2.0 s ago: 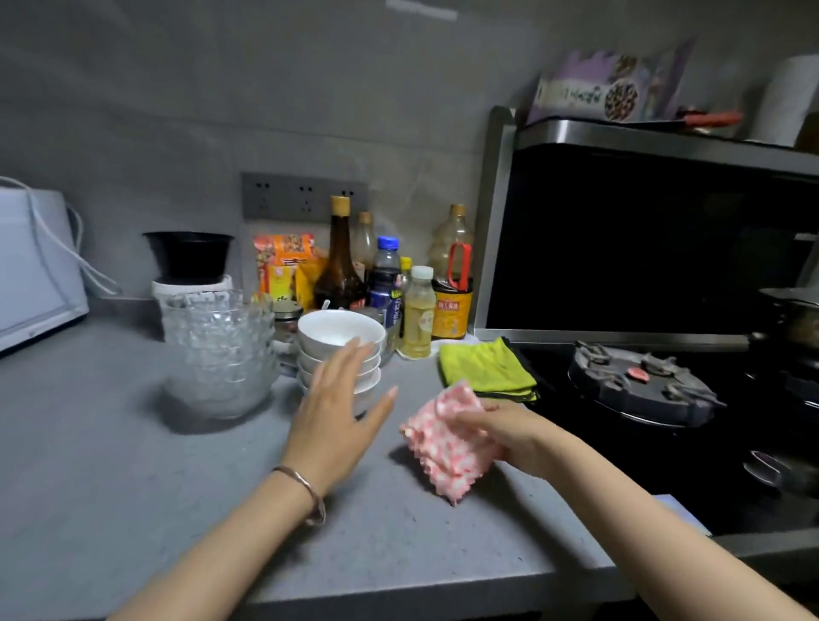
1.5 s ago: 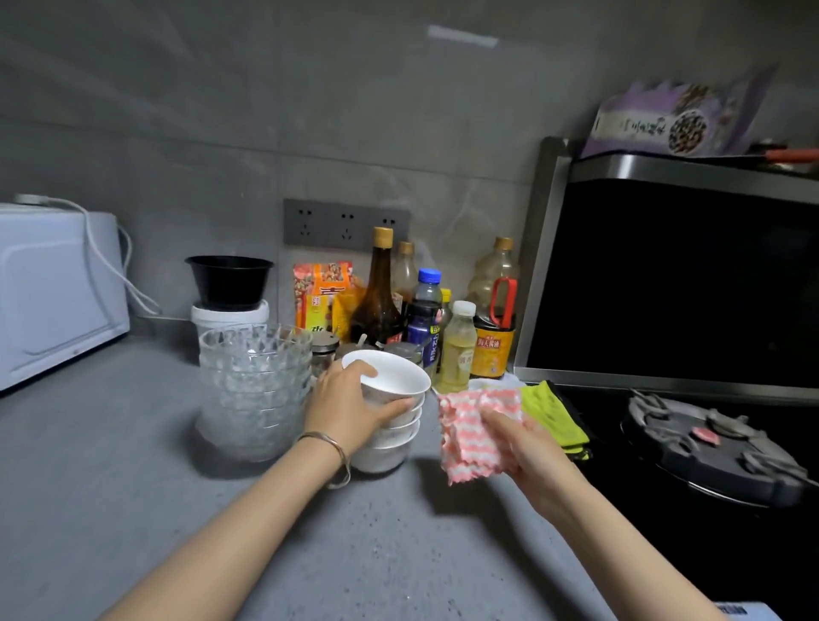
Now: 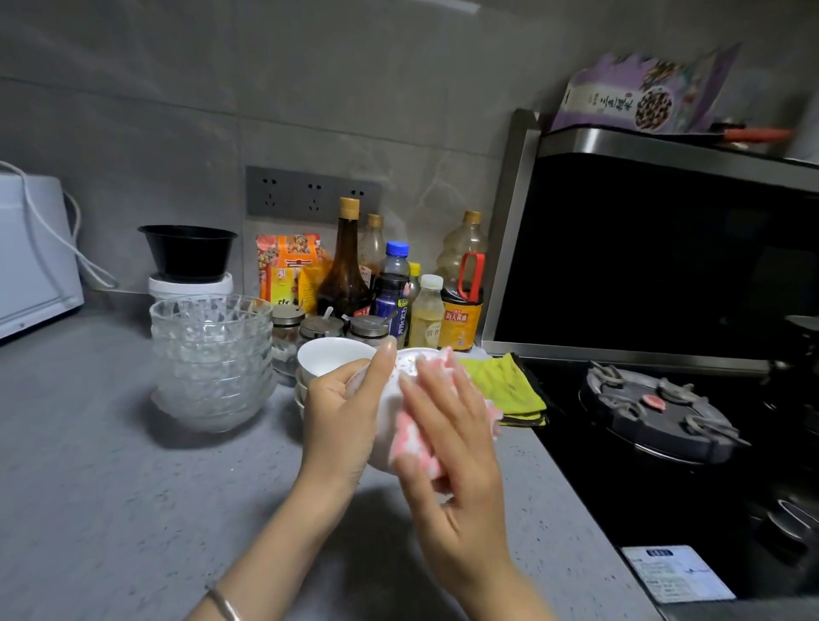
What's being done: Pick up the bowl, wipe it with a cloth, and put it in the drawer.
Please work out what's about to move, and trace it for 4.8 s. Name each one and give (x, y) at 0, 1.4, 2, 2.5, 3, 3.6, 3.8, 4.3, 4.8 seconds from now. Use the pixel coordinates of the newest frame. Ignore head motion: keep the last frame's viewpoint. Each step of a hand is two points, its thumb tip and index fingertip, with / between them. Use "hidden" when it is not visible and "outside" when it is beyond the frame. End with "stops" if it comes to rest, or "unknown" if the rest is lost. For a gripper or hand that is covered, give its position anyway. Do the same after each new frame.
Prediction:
pink and white striped cloth: (417, 435) (453, 378) (473, 390) (455, 383) (392, 443) (446, 426) (441, 411) (408, 440) (486, 433)
white ceramic bowl: (399, 407) (394, 430) (406, 427) (411, 436) (380, 420) (397, 456) (409, 456) (399, 468) (409, 425)
left hand: (395, 345)/(409, 392) (377, 312)/(377, 382) (360, 340)/(390, 364) (395, 326)/(396, 401) (366, 338)/(394, 366) (364, 364)/(393, 389) (404, 336)/(414, 410) (387, 344)/(422, 384) (349, 331)/(382, 374)
right hand: (400, 428)/(404, 365) (440, 357)/(411, 385) (459, 366)/(424, 360) (432, 359)/(422, 396) (403, 437)/(387, 368) (432, 375)/(430, 438) (430, 363)/(424, 417) (410, 424)/(401, 357) (485, 370)/(437, 381)

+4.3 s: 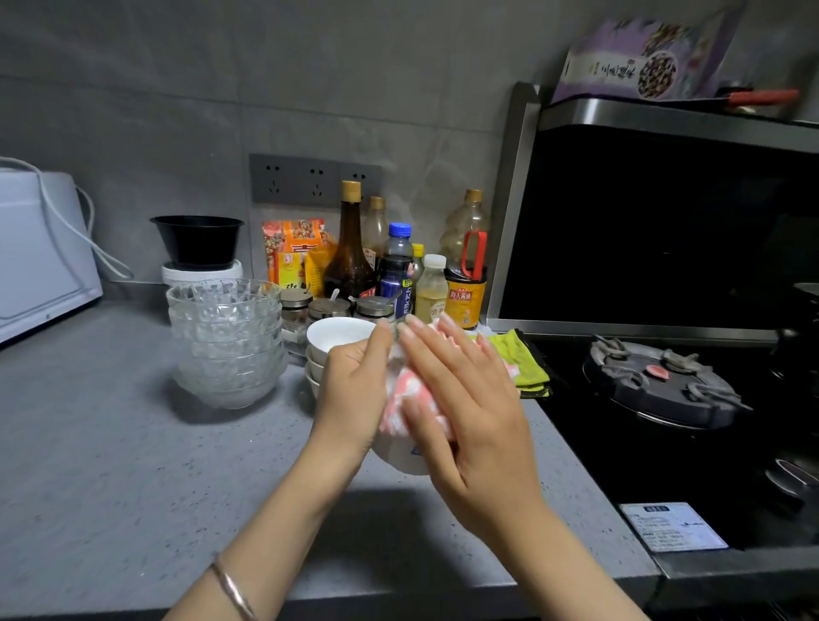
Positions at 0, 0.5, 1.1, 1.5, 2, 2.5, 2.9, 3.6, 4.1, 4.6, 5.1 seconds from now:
pink and white striped cloth: (409, 399) (481, 391) (446, 342) (426, 344) (487, 363) (419, 380) (473, 370) (440, 397) (412, 399) (385, 444) (402, 413)
white ceramic bowl: (403, 429) (411, 388) (408, 383) (406, 388) (417, 371) (399, 384) (417, 386) (402, 398) (390, 377) (402, 360) (410, 351)
left hand: (389, 315)/(423, 351) (353, 303)/(384, 341) (380, 290)/(405, 343) (382, 295)/(407, 341) (354, 299)/(401, 321) (377, 305)/(406, 334) (370, 310)/(396, 330) (393, 342)/(432, 369) (358, 330)/(388, 324) (356, 340)/(371, 321) (383, 358)/(393, 344)
right hand: (411, 384)/(401, 324) (480, 333)/(435, 346) (459, 326)/(428, 298) (433, 311)/(408, 264) (467, 312)/(445, 320) (428, 376)/(422, 315) (467, 321)/(429, 331) (448, 353)/(447, 392) (397, 405)/(417, 389) (378, 476)/(364, 393) (398, 416)/(388, 405)

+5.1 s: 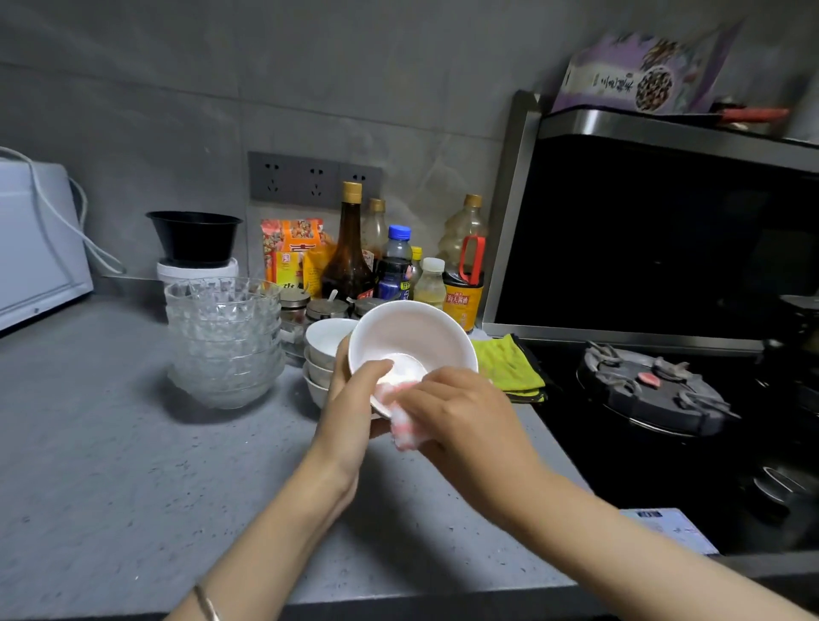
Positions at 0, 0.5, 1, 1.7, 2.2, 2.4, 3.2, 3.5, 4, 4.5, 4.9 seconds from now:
pink and white striped cloth: (404, 416) (421, 401) (391, 415) (400, 398) (386, 397) (417, 378) (390, 386) (369, 425) (370, 408) (394, 393) (394, 390)
white ceramic bowl: (412, 355) (398, 396) (409, 355) (401, 376) (410, 359) (404, 379) (413, 348) (388, 385) (393, 363) (405, 397) (409, 387)
left hand: (386, 361)/(394, 347) (402, 370)/(413, 357) (369, 333)/(378, 318) (370, 335)/(392, 329) (371, 336)/(389, 314) (386, 338)/(409, 341) (392, 350)/(400, 321) (379, 357)/(387, 358) (363, 340)/(378, 320) (387, 334)/(419, 345) (383, 338)/(413, 343)
right hand: (401, 419)/(390, 408) (442, 413)/(431, 398) (394, 428)/(384, 410) (418, 434)/(404, 411) (383, 424)/(376, 416) (432, 424)/(434, 402) (381, 416)/(395, 417) (389, 462)/(379, 441) (364, 458)/(354, 415) (434, 497)/(408, 403) (383, 484)/(406, 411)

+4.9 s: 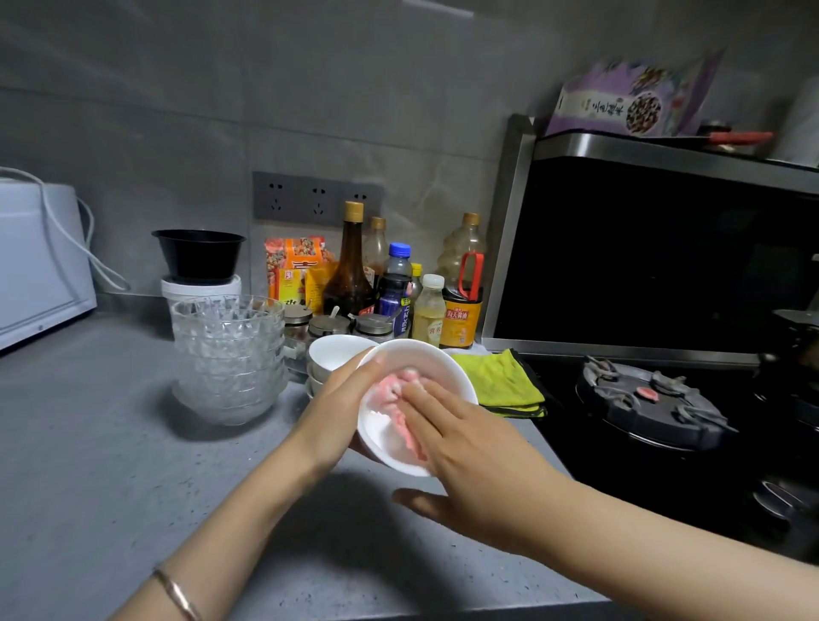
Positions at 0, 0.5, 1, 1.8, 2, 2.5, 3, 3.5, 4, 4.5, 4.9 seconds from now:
pink and white striped cloth: (398, 406) (396, 419) (483, 361) (417, 377) (423, 358) (423, 380) (439, 476) (419, 471) stops
white ceramic bowl: (412, 403) (422, 389) (420, 396) (385, 376) (403, 394) (381, 377) (376, 413) (625, 506) outside outside outside
left hand: (387, 355)/(415, 359) (393, 345)/(416, 345) (376, 329)/(413, 339) (347, 311)/(383, 331) (370, 318)/(402, 332) (343, 311)/(378, 324) (326, 344)/(356, 358) (573, 419)/(623, 453) (765, 599)/outside outside outside
right hand: (388, 500)/(408, 426) (387, 453)/(400, 430) (429, 438)/(409, 358) (427, 402)/(413, 362) (439, 382)/(427, 342) (435, 406)/(420, 369) (446, 491)/(429, 467) (663, 463)/(599, 461) outside outside outside

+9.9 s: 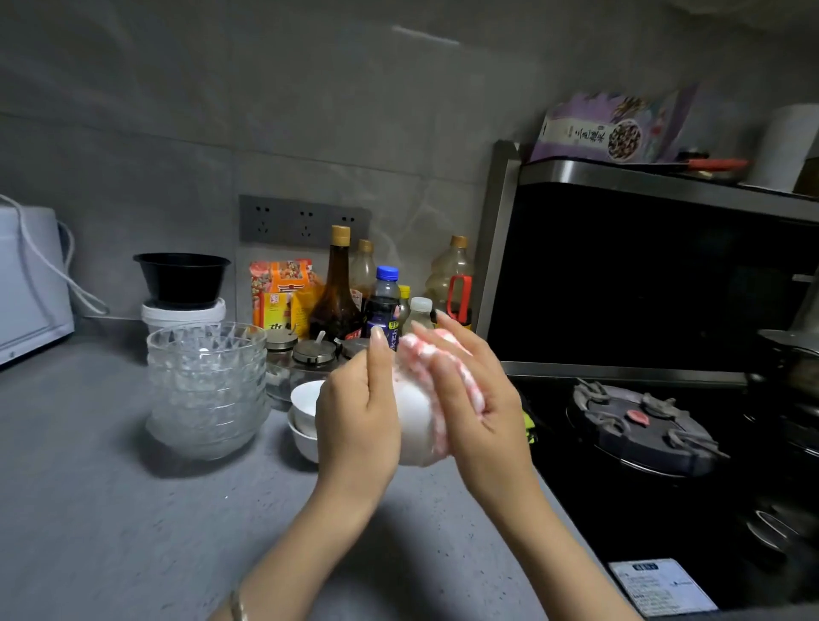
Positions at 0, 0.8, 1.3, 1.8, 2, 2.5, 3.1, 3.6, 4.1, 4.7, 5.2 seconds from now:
pink and white striped cloth: (438, 378) (449, 366) (474, 384) (430, 396) (471, 373) (493, 386) (444, 367) (469, 380) (408, 402) (470, 384) (421, 418)
white ceramic bowl: (412, 412) (418, 419) (433, 439) (402, 441) (417, 419) (417, 418) (417, 440) (407, 417) (388, 446) (414, 430) (400, 456)
left hand: (378, 325)/(402, 378) (386, 335)/(396, 385) (401, 331)/(418, 397) (380, 321)/(409, 383) (376, 321)/(389, 384) (371, 303)/(397, 383) (392, 317)/(413, 380) (361, 310)/(395, 376) (371, 324)/(414, 379) (391, 318)/(387, 391) (386, 341)/(418, 383)
right hand: (433, 354)/(413, 320) (441, 328)/(402, 326) (459, 332)/(427, 376) (410, 385)/(398, 329) (445, 337)/(422, 324) (475, 336)/(426, 352) (434, 349)/(402, 324) (455, 333)/(417, 375) (396, 387)/(376, 332) (452, 346)/(416, 372) (411, 402)/(392, 347)

